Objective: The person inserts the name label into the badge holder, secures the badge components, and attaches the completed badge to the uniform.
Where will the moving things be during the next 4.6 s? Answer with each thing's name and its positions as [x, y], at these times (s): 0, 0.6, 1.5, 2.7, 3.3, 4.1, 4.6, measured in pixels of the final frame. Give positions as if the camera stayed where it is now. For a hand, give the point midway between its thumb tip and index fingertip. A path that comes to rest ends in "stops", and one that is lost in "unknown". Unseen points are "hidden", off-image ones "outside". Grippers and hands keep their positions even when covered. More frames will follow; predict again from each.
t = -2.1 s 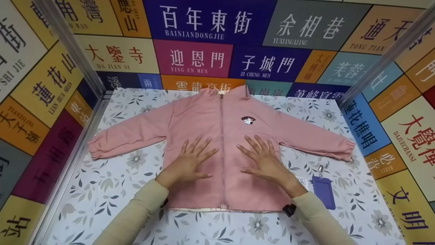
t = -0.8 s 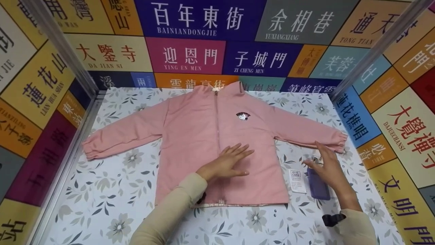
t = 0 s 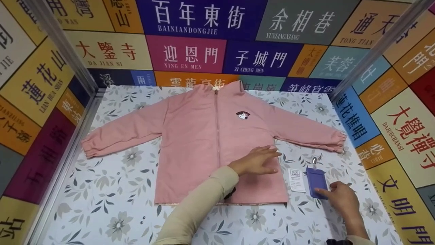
purple badge holder: [317, 183] [317, 182] [318, 181] [261, 148] [231, 145] [224, 145] [223, 147]
metal badge clip with strap: [314, 161] [314, 161] [314, 160] [259, 125] [228, 121] [220, 121] [221, 124]
left hand: [284, 159] [292, 161] [290, 162] [249, 138] [226, 131] [220, 131] [220, 133]
right hand: [327, 184] [325, 187] [334, 183] [273, 152] [243, 150] [236, 153] [240, 137]

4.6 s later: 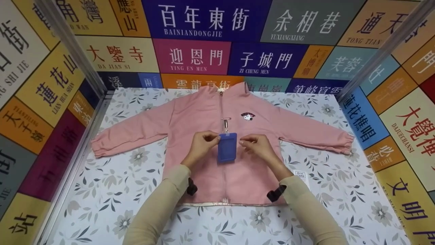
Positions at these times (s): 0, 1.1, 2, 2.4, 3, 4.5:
metal badge clip with strap: [226, 125] [234, 124] [235, 127] [235, 128] [234, 136] [232, 134]
left hand: [225, 134] [229, 135] [232, 130] [235, 132] [235, 134] [230, 128]
right hand: [244, 138] [237, 126] [236, 127] [236, 130] [237, 132] [233, 130]

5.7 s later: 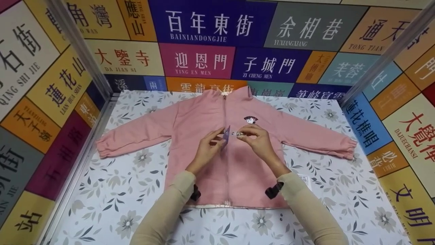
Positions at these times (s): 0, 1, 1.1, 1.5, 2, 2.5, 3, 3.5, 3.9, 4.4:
purple badge holder: [226, 139] [226, 145] [226, 144] [225, 144] [224, 144] [226, 143] [223, 144] [224, 147] stops
metal badge clip with strap: [239, 134] [239, 137] [239, 136] [241, 136] [250, 140] stops
left hand: [229, 131] [232, 147] [232, 147] [229, 147] [220, 143] [220, 141] [218, 142] [220, 145] stops
right hand: [242, 131] [243, 134] [242, 134] [244, 134] [251, 136] [254, 138] stops

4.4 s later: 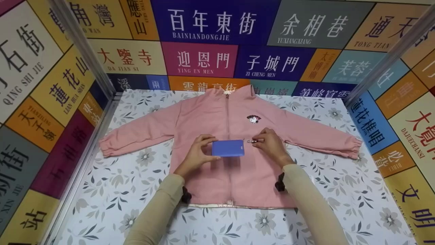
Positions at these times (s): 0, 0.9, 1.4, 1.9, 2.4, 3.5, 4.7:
right hand: [257, 138] [242, 146] [243, 148] [244, 149] [245, 150] [246, 148] [249, 147]

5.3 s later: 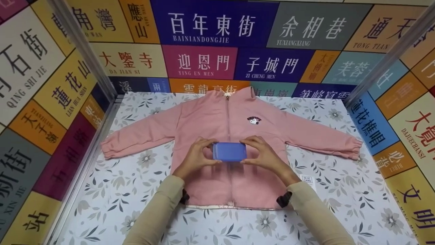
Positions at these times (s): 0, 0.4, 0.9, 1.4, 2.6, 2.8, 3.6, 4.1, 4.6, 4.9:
purple badge holder: [230, 152] [231, 152] [232, 154] [231, 154] [233, 158] stops
left hand: [223, 149] [225, 150] [228, 151] [227, 152] [230, 155] [230, 155] [231, 156] [229, 151] stops
right hand: [245, 149] [244, 151] [245, 151] [246, 152] [248, 156] [249, 156] [251, 157] [251, 157] stops

